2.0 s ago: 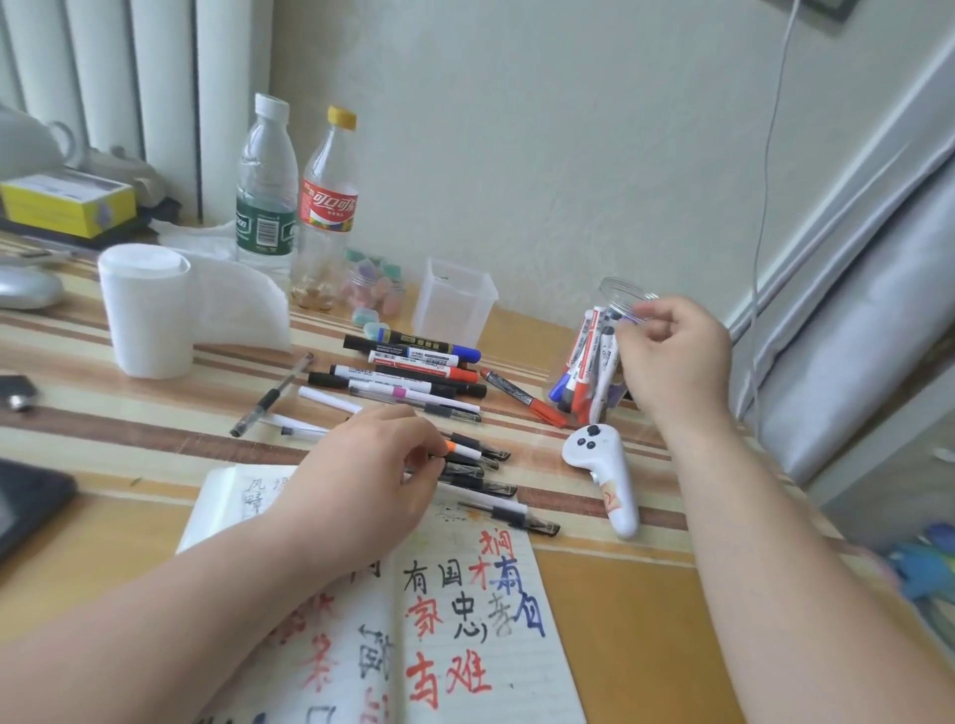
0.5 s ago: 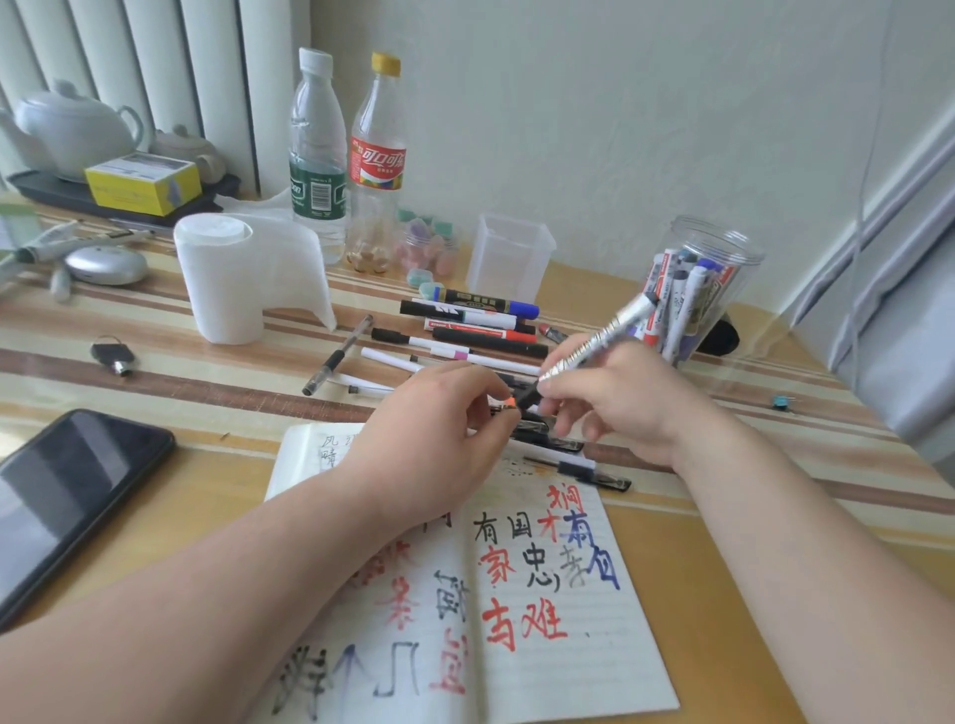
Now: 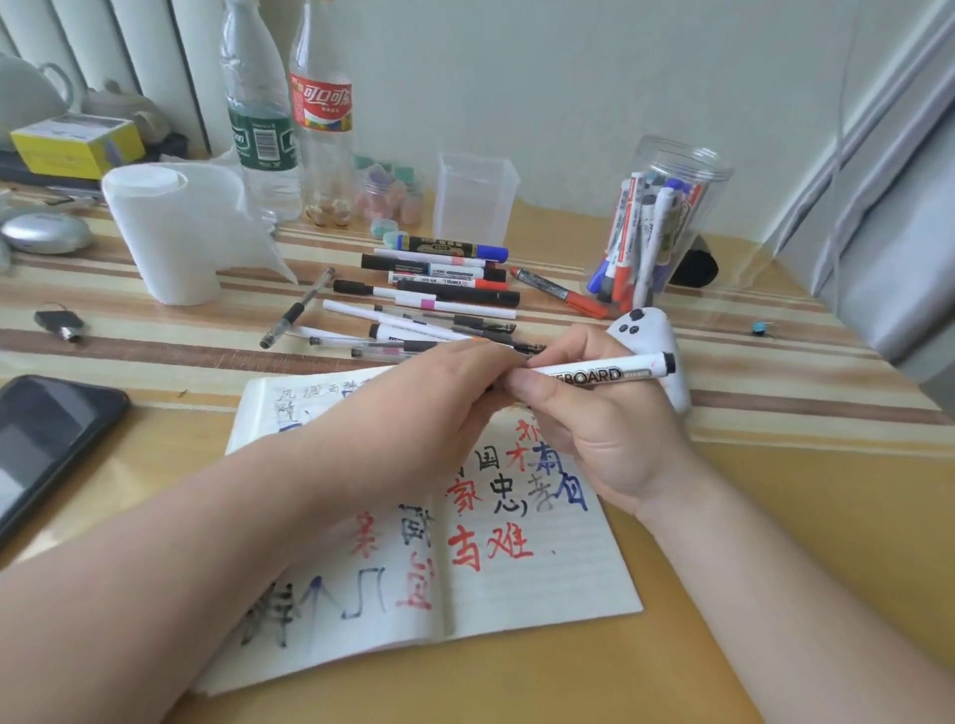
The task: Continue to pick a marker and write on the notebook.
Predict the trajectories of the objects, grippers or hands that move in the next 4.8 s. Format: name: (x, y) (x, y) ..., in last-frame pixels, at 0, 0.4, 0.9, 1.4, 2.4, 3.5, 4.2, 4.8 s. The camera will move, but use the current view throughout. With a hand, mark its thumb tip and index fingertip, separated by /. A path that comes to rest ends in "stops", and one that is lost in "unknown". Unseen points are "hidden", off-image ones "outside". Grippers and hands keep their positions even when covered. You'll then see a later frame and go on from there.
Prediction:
white whiteboard marker with black cap: (585, 373) (596, 372) (693, 376) (659, 482) (646, 502) (650, 491) (652, 494) (706, 429)
left hand: (512, 384)/(521, 387) (537, 395)/(521, 403) (526, 372)/(549, 412) (539, 381)/(553, 441) (548, 390)/(542, 441) (546, 393)/(537, 447) (551, 393)/(555, 450) (507, 430)/(553, 360)
right hand: (508, 379)/(541, 373) (535, 370)/(549, 381) (646, 392)/(648, 401) (589, 511)/(586, 515) (568, 542)/(573, 540) (572, 531)/(579, 535) (580, 536)/(585, 538) (596, 467)/(606, 452)

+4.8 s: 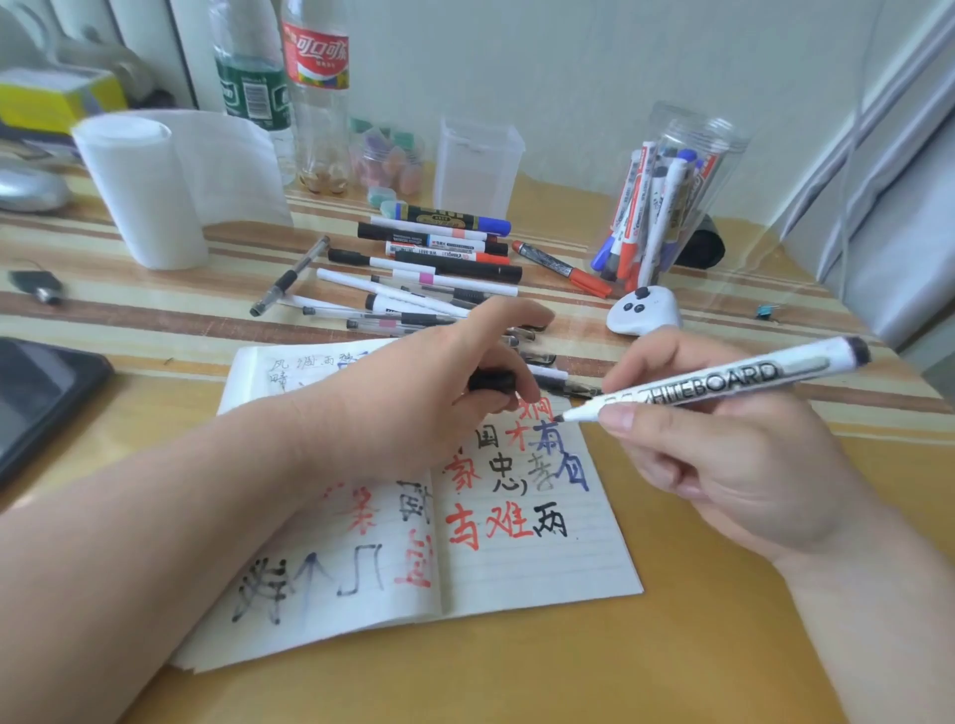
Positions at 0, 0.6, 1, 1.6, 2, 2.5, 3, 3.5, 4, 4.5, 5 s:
white whiteboard marker with black cap: (713, 384) (651, 283) (627, 300) (590, 307) (552, 338) (575, 294) (566, 253) outside (695, 125) stops
left hand: (501, 389)/(551, 315) (517, 360)/(521, 212) (523, 378)/(545, 239) (514, 380)/(524, 277) (534, 453)/(543, 310) (495, 357)/(517, 299) (505, 295)/(497, 267) (500, 303)/(484, 327) (499, 308)/(481, 336) (468, 321)/(478, 329) (468, 324)/(477, 332)
right hand: (594, 423)/(605, 408) (580, 306)/(586, 305) (560, 321)/(573, 319) (543, 311)/(548, 323) (513, 348)/(518, 365) (513, 306)/(512, 312) (574, 238)/(577, 253) outside (654, 127)/(661, 119) (511, 265)/(496, 247) (504, 258)/(484, 257)

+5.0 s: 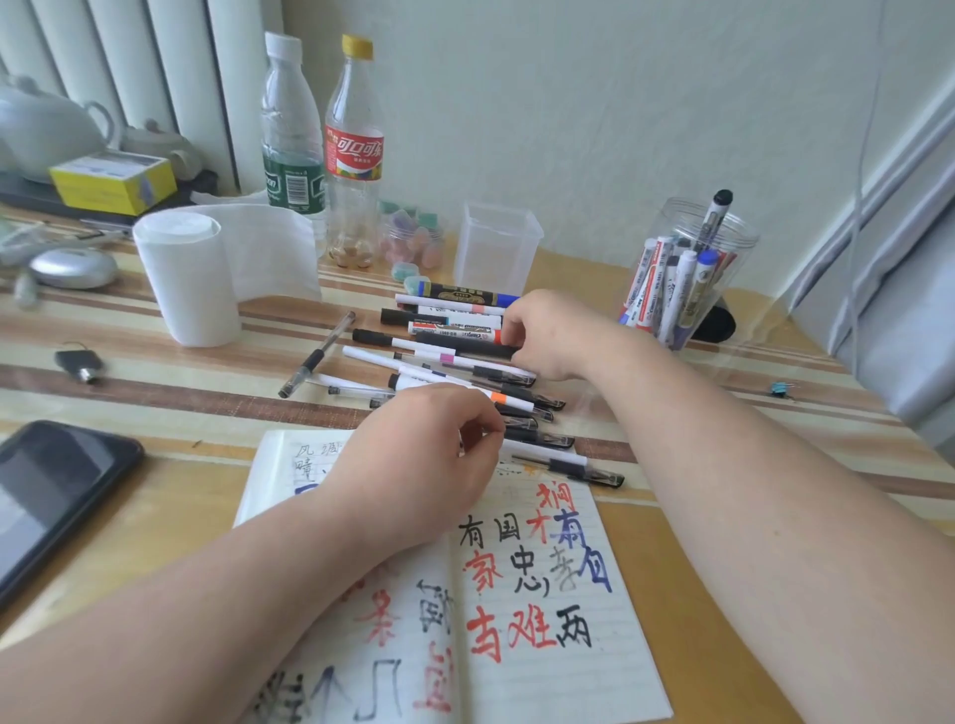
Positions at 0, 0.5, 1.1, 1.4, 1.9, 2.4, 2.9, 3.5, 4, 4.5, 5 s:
all-black marker: (470, 345) (618, 374) (635, 479) (636, 480) (743, 512) (715, 576) (717, 581) (716, 580) (710, 584) (711, 596) (713, 597)
left hand: (494, 426)/(503, 433) (536, 432)/(514, 391) (578, 472)/(570, 485) (584, 485)/(593, 482) (568, 455)/(599, 446) (589, 496)/(618, 473) (592, 493)/(604, 510) (594, 499)/(623, 478) (591, 496)/(617, 480) (594, 499)/(623, 495) (595, 500)/(608, 477)
right hand: (526, 347)/(506, 346) (547, 406)/(547, 405) (576, 454)/(584, 459) (588, 445)/(597, 464) (694, 497)/(644, 509) (627, 594)/(635, 594) (632, 596)/(640, 596) (635, 594)/(639, 593) (632, 602)/(638, 597) (629, 609)/(641, 610) (634, 613)/(642, 613)

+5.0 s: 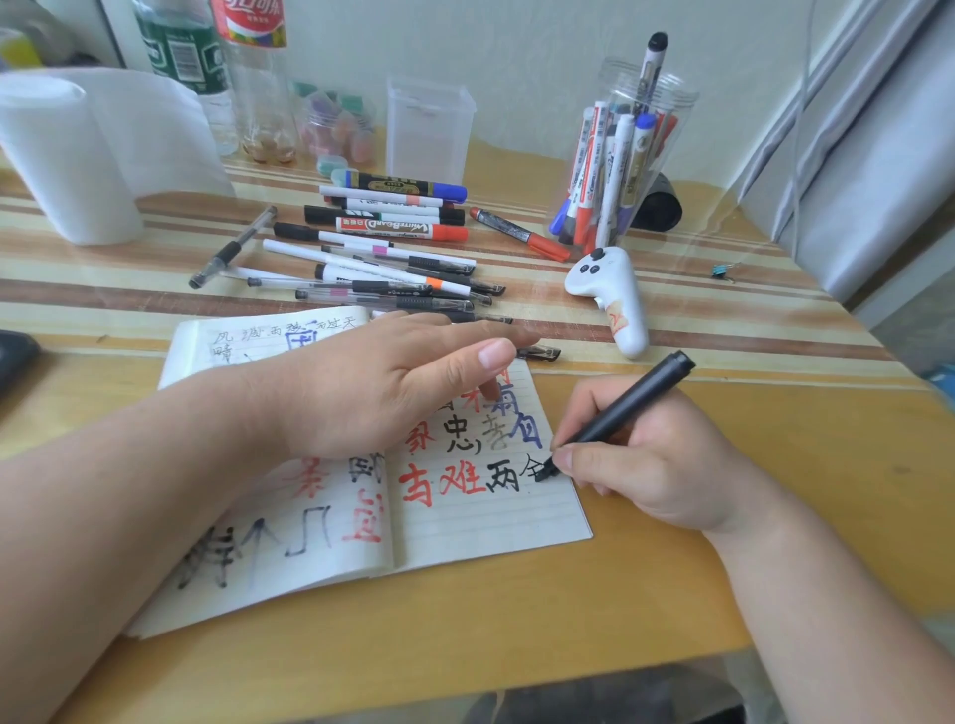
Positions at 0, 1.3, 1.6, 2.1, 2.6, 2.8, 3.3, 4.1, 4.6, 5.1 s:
all-black marker: (616, 415) (588, 193) (547, 234) (524, 254) (480, 261) (450, 286) (420, 316) (473, 240) (604, 68) (663, 77)
left hand: (505, 338)/(533, 336) (435, 295)/(435, 215) (420, 286)/(421, 195) (448, 296)/(445, 291) (431, 263)/(420, 293) (425, 281)/(399, 303) (388, 235)/(401, 237) (440, 252)/(431, 220) (448, 279)/(440, 186) (445, 297)/(443, 215)
right hand: (556, 453)/(565, 454) (544, 162)/(531, 211) (516, 204)/(496, 240) (491, 252)/(499, 261) (476, 249)/(449, 252) (477, 269)/(485, 277) (430, 309)/(467, 314) (475, 247)/(462, 226) (604, 45)/(603, 59) outside

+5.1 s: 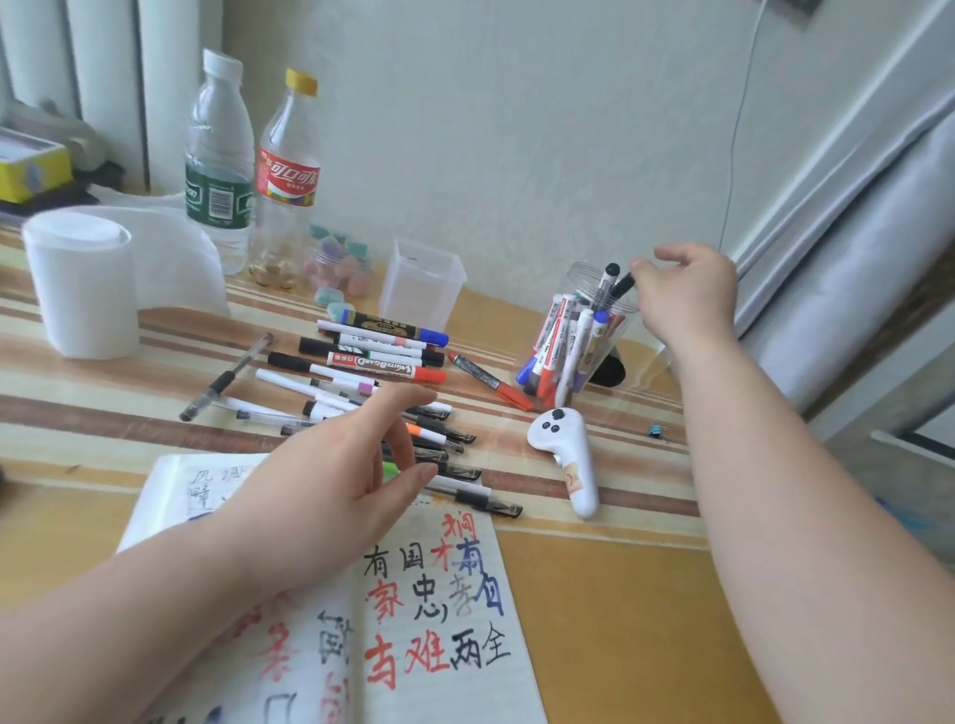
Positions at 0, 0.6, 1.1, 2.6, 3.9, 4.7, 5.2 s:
red and white marker with red cap: (385, 366) (385, 366) (385, 366) (480, 432) (523, 466) (485, 592) (472, 607)
left hand: (436, 472)/(442, 396) (442, 471)/(450, 412) (425, 463)/(421, 469) (435, 453)/(451, 451) (379, 532)/(407, 528) (416, 618)/(420, 496) (412, 612)/(414, 487)
right hand: (635, 247)/(643, 247) (603, 278)/(589, 306) (447, 367)/(440, 358) (451, 443)/(441, 434) (456, 461)/(501, 479) (414, 663)/(424, 659) (394, 675)/(407, 670)

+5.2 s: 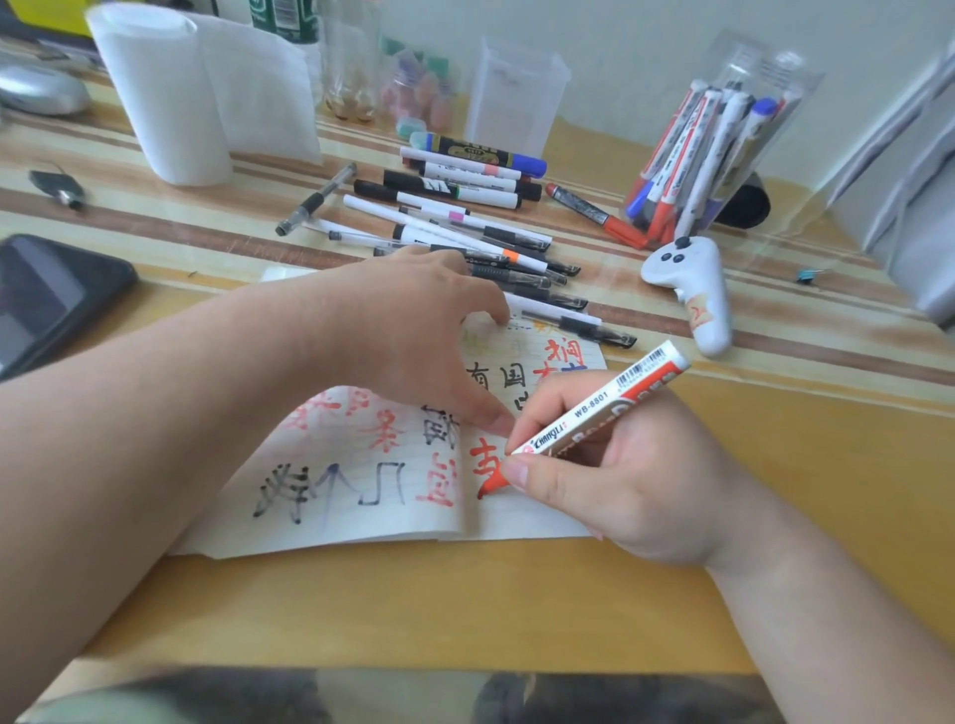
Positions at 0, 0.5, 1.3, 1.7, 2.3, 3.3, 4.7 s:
red and white marker with red cap: (586, 418) (596, 420) (594, 435) (696, 337) (671, 200) (532, 271) (729, 94)
left hand: (521, 419)/(517, 311) (527, 424)/(515, 312) (522, 423)/(522, 299) (482, 309)/(534, 277) (529, 287)/(506, 273) (468, 158)/(462, 247) (551, 250)/(544, 223)
right hand: (506, 463)/(519, 462) (520, 470)/(535, 466) (519, 494)/(531, 485) (601, 377)/(606, 372) (598, 220)/(601, 218) (551, 292)/(555, 269) (758, 53)/(797, 10)

